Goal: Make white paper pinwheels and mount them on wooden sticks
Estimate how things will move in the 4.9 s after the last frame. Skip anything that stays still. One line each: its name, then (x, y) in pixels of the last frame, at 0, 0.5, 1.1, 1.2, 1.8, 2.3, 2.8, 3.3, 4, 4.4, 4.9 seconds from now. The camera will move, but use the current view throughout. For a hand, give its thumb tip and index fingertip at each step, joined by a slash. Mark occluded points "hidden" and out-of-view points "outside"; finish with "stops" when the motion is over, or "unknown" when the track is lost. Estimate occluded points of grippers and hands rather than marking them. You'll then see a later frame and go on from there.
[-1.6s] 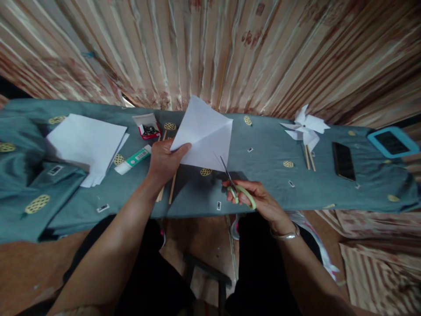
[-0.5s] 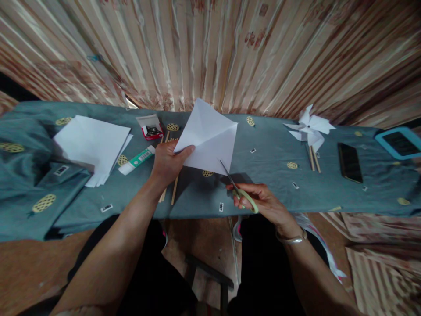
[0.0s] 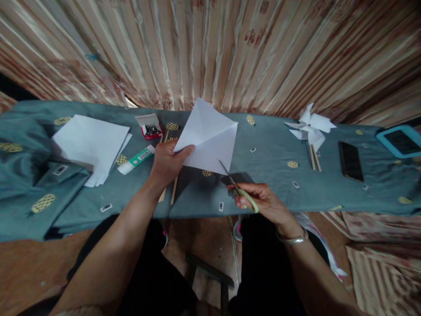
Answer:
creased white paper square: (208, 140) (212, 143) (212, 143) (213, 143) (215, 147) (217, 149) (217, 150) (218, 151) (216, 149) (209, 144) (231, 180)
green-handled scissors: (235, 185) (235, 185) (235, 185) (236, 185) (235, 185) (235, 184) (235, 185) (235, 185) (234, 187) (252, 183) (268, 160)
left hand: (193, 148)/(190, 153) (197, 151)/(194, 156) (197, 151)/(194, 155) (199, 152)/(195, 157) (201, 155)/(199, 158) (204, 157)/(202, 161) (204, 158)/(203, 161) (204, 158)/(204, 161) (203, 157)/(201, 160) (196, 152)/(192, 156) (217, 178)/(212, 182)
right hand: (236, 201)/(227, 190) (235, 199)/(226, 190) (235, 198)/(227, 190) (235, 198)/(226, 192) (233, 199)/(230, 196) (234, 198)/(230, 192) (234, 196)/(228, 188) (231, 199)/(229, 188) (230, 199)/(226, 184) (254, 197)/(243, 186) (252, 174)/(258, 157)

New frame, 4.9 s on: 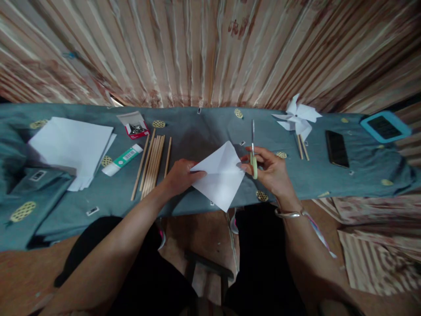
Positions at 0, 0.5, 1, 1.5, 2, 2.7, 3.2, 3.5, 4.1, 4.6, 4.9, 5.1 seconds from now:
creased white paper square: (220, 175) (221, 173) (224, 143) (206, 147) (199, 141) (190, 131) stops
green-handled scissors: (253, 153) (250, 153) (256, 147) (234, 149) (219, 179) (212, 183) stops
left hand: (205, 174)/(201, 179) (208, 163)/(208, 159) (228, 191)/(213, 154) (200, 159)/(202, 159) unknown
right hand: (239, 167)/(245, 150) (238, 166)/(241, 155) (238, 152)/(245, 149) (220, 156)/(225, 155) (212, 185)/(210, 184) (204, 195)/(206, 193) stops

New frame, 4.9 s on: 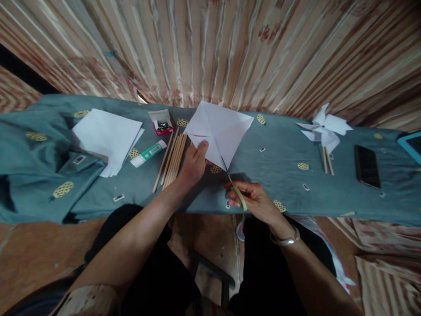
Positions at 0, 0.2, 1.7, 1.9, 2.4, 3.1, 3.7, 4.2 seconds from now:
creased white paper square: (217, 133) (217, 132) (219, 137) (222, 136) (225, 137) (226, 137) stops
left hand: (210, 139)/(209, 144) (210, 139)/(209, 144) (219, 156)/(218, 160) (221, 156)/(219, 161) (223, 158)/(220, 160) stops

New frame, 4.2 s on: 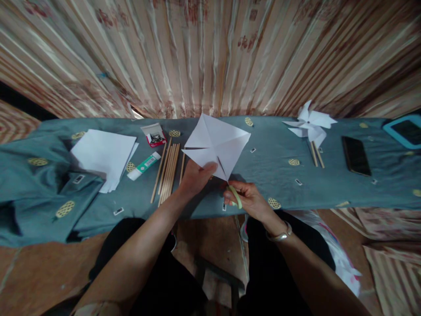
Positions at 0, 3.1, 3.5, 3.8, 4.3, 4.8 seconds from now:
creased white paper square: (216, 145) (243, 173) (248, 168) (253, 160) (248, 151) (222, 154)
green-handled scissors: (228, 184) (277, 163) (279, 162) (286, 159) (279, 157) (253, 159)
left hand: (216, 165)/(212, 169) (222, 183)/(223, 184) (225, 179)/(221, 183) (224, 170)/(218, 179) (217, 154)/(221, 163) (209, 157)/(210, 153)
right hand: (222, 194)/(223, 195) (269, 166)/(265, 170) (261, 170)/(263, 166) (266, 165)/(270, 163) (261, 161)/(264, 159) (238, 164)/(240, 164)

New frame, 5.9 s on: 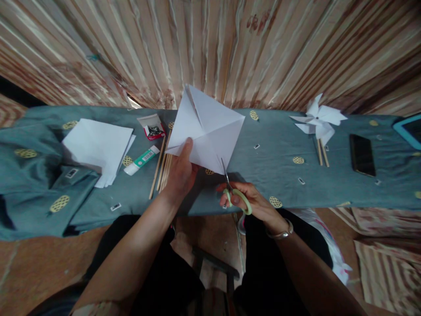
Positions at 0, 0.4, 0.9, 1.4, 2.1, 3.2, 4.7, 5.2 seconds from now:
creased white paper square: (205, 132) (206, 132) (206, 132) (204, 134) (204, 134) (208, 139) (215, 143) (216, 143)
left hand: (192, 139)/(188, 128) (191, 140)/(190, 129) (192, 140)/(189, 128) (191, 139)/(188, 129) (188, 141)/(187, 130) (192, 145)/(189, 133) (201, 148)/(195, 137) (201, 149)/(198, 140)
right hand: (228, 199)/(218, 194) (227, 199)/(217, 194) (227, 199)/(217, 193) (223, 199)/(217, 195) (221, 201)/(217, 195) (219, 199)/(218, 192) (220, 197)/(219, 187) (220, 197)/(218, 184)

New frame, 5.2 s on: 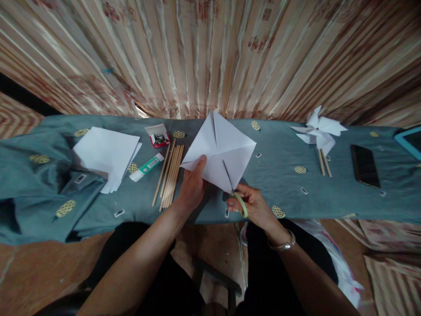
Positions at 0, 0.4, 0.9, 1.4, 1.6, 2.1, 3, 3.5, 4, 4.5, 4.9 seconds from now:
creased white paper square: (219, 152) (219, 151) (220, 153) (219, 154) (214, 150) (208, 147) (231, 186) (241, 159) (217, 154) (209, 141) (212, 144)
green-handled scissors: (234, 192) (234, 192) (234, 191) (233, 192) (232, 195) (268, 187) (264, 173) (272, 164) (257, 167) (238, 195) (238, 196)
left hand: (205, 157)/(202, 148) (205, 157)/(201, 148) (206, 157)/(203, 148) (206, 157)/(203, 150) (201, 154)/(200, 145) (193, 151)/(192, 139) (224, 177)/(222, 175) (233, 177)/(231, 167) (221, 167)/(214, 155) (213, 157)/(197, 135) (214, 159)/(208, 147)
right hand: (223, 205)/(221, 192) (222, 206)/(220, 193) (221, 206)/(221, 194) (221, 207)/(221, 193) (223, 208)/(220, 190) (268, 199)/(254, 192) (251, 186)/(251, 176) (253, 167)/(258, 164) (246, 170)/(243, 168) (234, 206)/(227, 203) (233, 206)/(227, 204)

